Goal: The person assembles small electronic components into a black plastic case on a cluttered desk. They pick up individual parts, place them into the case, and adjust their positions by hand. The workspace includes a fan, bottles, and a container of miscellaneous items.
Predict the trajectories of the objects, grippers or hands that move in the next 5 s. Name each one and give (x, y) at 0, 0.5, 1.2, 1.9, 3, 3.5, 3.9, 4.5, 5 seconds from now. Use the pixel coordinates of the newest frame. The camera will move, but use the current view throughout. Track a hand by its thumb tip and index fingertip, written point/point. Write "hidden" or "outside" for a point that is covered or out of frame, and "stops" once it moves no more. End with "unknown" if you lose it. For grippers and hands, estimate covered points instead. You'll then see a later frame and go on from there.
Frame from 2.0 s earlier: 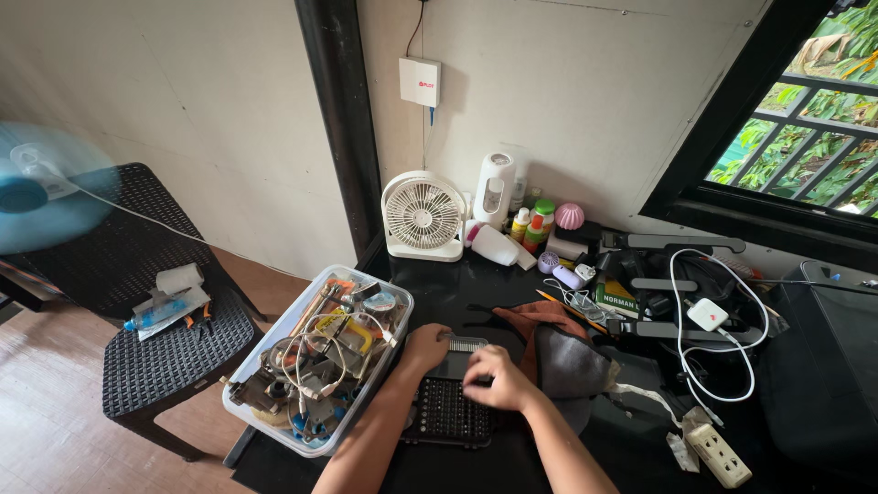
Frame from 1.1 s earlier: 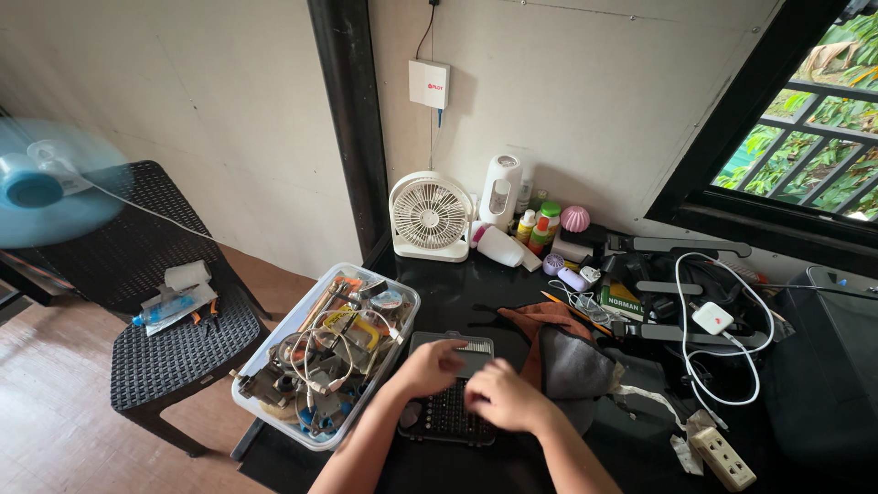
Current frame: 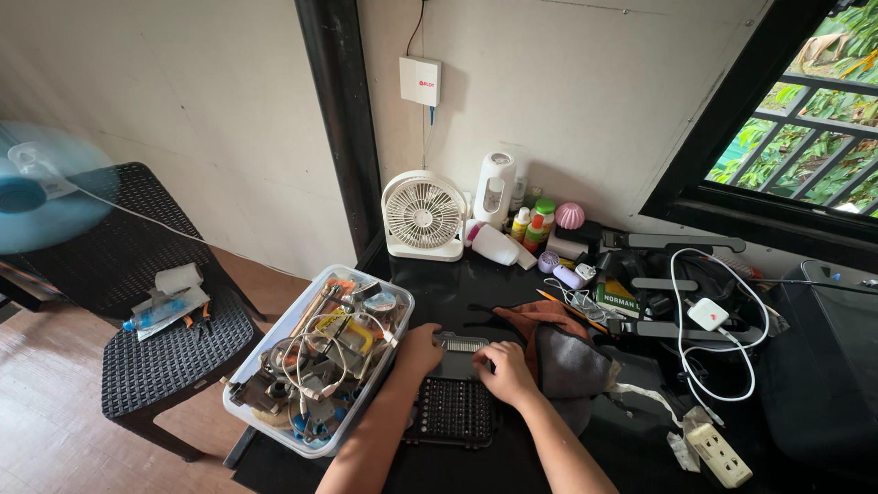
left hand: (435, 344)/(437, 326) (439, 349)/(440, 329) (445, 347)/(449, 330) (447, 350)/(453, 334) (450, 339)/(449, 322) (433, 341)/(434, 325) (439, 338)/(443, 325) (442, 342)/(446, 328) (457, 355)/(464, 341)
right hand: (476, 365)/(477, 363) (476, 367)/(476, 365) (475, 366)/(476, 365) (473, 440)/(470, 430) (475, 355)/(477, 347) (480, 354)/(480, 349) (489, 349)/(489, 344) stops

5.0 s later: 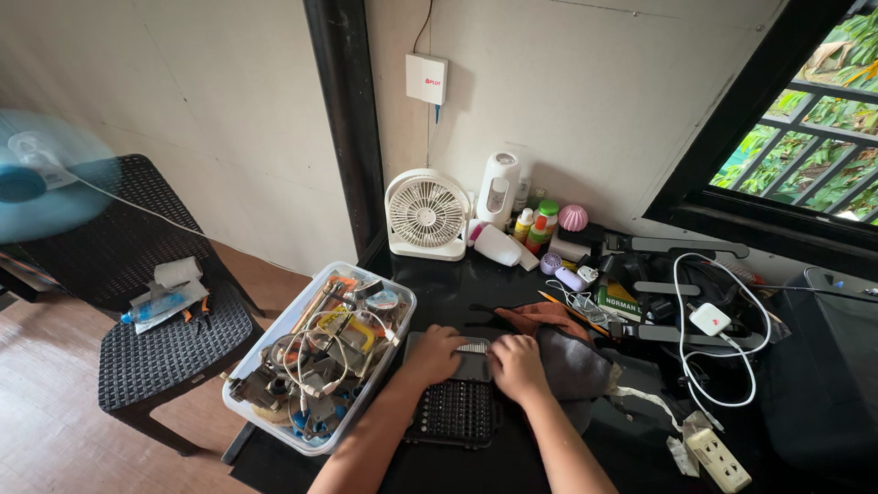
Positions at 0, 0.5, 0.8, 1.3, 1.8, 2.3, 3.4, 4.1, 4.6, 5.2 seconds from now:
left hand: (458, 355)/(465, 342) (484, 376)/(475, 344) (478, 376)/(471, 344) (451, 368)/(447, 341) (451, 371)/(451, 342) (451, 371)/(449, 343) (444, 360)/(440, 339) (442, 362)/(441, 340) (443, 361)/(441, 339) (451, 362)/(457, 339)
right hand: (490, 356)/(490, 350) (496, 352)/(489, 344) (488, 359)/(483, 349) (481, 363)/(476, 347) (483, 359)/(478, 346) (483, 358)/(481, 347) (477, 357)/(478, 345) stops

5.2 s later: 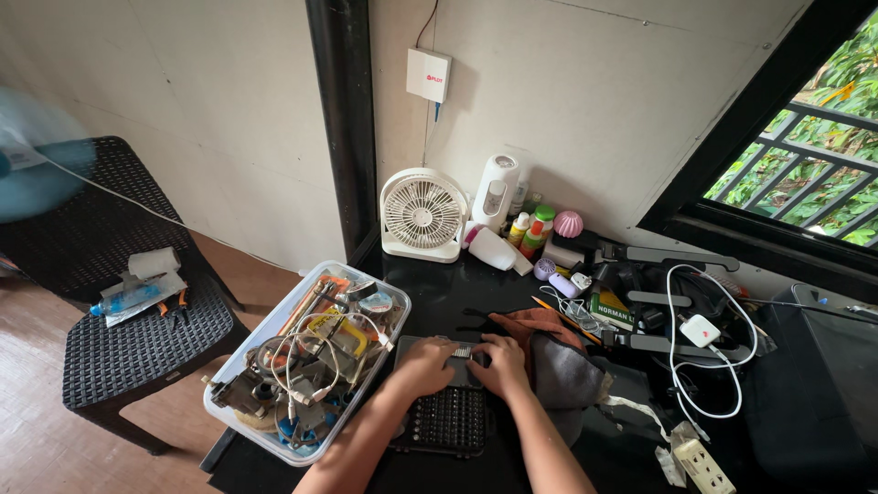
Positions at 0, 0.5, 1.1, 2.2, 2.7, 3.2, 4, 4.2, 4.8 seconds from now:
left hand: (450, 366)/(456, 343) (455, 372)/(460, 347) (454, 368)/(460, 359) (473, 387)/(468, 351) (463, 359)/(464, 341) (458, 359)/(466, 351) (462, 362)/(466, 352) (465, 366)/(467, 354) (462, 364)/(461, 361)
right hand: (470, 363)/(476, 351) (477, 366)/(483, 357) (470, 393)/(473, 386) (482, 367)/(479, 356) (483, 353)/(484, 347) (475, 365)/(477, 350) (475, 369)/(482, 355) stops

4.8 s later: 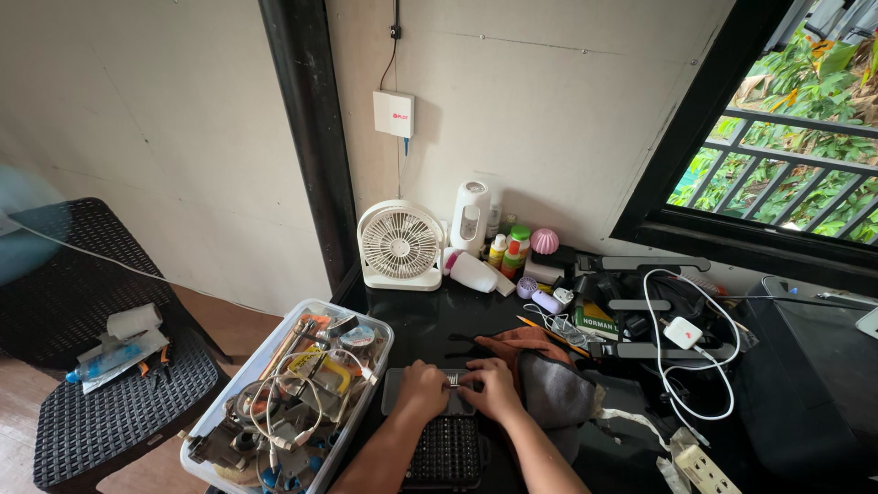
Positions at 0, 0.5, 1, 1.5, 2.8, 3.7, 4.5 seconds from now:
row of silver screwdriver bits: (451, 380) (448, 373) hidden hidden hidden hidden (434, 380)
left hand: (446, 391)/(446, 388) (447, 384)/(448, 379) (451, 390)/(458, 382) (448, 378)/(452, 367) (447, 386)/(449, 378) (451, 387)/(455, 379) (458, 432)/(456, 422)
right hand: (462, 392)/(463, 383) (466, 379)/(466, 375) (469, 419)/(462, 409) (463, 422)/(462, 417) (459, 388)/(460, 376) (461, 386)/(462, 374) (462, 426)/(468, 419)

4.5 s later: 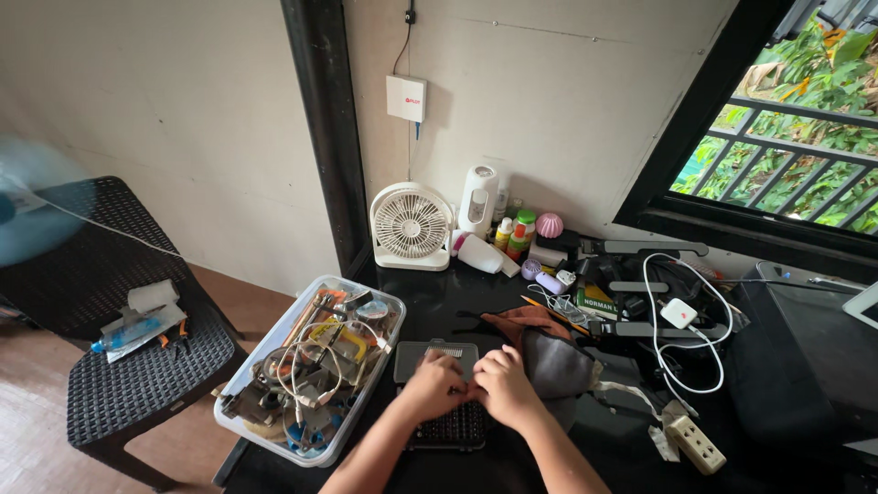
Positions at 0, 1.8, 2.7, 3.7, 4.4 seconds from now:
left hand: (466, 399)/(465, 390) outside (462, 403)/(462, 401) stops
right hand: (470, 393)/(476, 386) (468, 361)/(468, 359) (477, 389)/(481, 392) (476, 402)/(476, 399) (481, 386)/(481, 383)

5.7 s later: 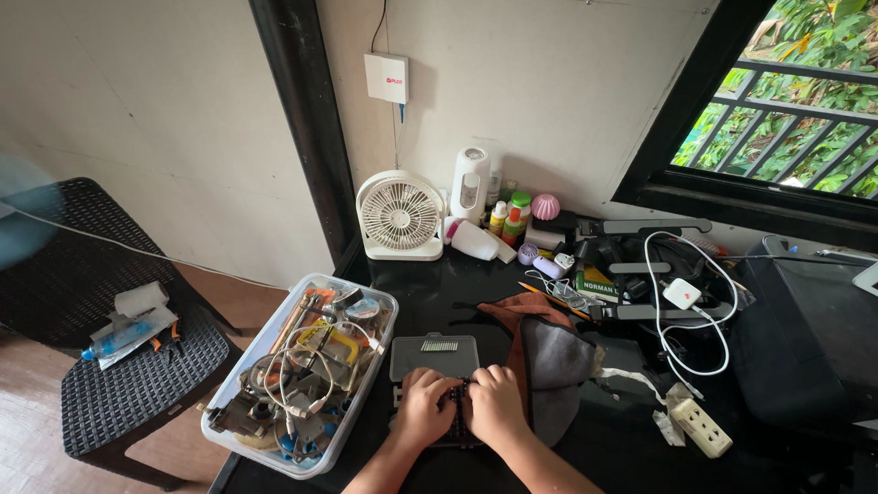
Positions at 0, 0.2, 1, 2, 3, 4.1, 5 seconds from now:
left hand: (447, 400)/(458, 384) (447, 401)/(458, 385) (447, 381)/(454, 367) (450, 363)/(450, 354) (451, 381)/(453, 370) (449, 368)/(451, 362) (447, 366)/(444, 347)
right hand: (466, 399)/(472, 399) (464, 402)/(473, 391) (461, 353)/(461, 345) (459, 355)/(460, 351) (479, 399)/(481, 395) (472, 396)/(471, 390) (463, 348)/(458, 343)

